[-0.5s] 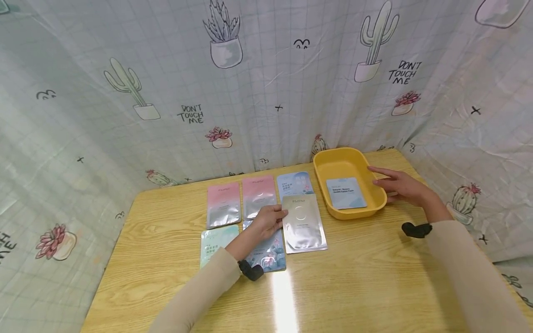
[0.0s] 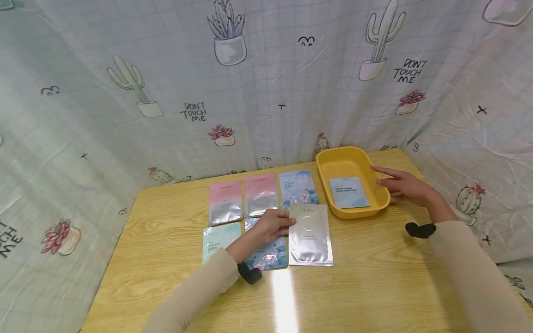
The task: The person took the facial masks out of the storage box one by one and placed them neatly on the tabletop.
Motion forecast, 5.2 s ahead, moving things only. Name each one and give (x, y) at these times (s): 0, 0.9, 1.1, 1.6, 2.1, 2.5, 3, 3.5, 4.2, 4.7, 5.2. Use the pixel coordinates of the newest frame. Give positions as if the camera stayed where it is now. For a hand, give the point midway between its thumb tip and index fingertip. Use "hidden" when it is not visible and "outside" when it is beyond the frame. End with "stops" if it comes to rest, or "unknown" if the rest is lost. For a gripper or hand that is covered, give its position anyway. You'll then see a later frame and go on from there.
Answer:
left hand: (295, 220) (286, 219) (283, 216) (322, 181) (349, 174) (344, 181) (353, 181) (357, 178) (349, 190) (344, 199) (340, 192)

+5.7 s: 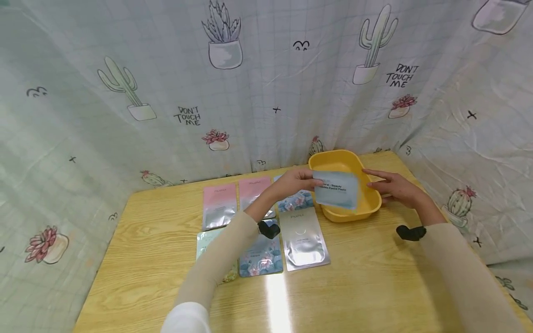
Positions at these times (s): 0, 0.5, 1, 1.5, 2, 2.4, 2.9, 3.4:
light blue eyelid paste packet: (336, 191) (297, 187) (266, 197) (246, 207) (217, 235) (207, 264) (219, 294) (225, 301)
left hand: (321, 186) (285, 186) (253, 197) (235, 203) (205, 231) (195, 259) (205, 289) (209, 297)

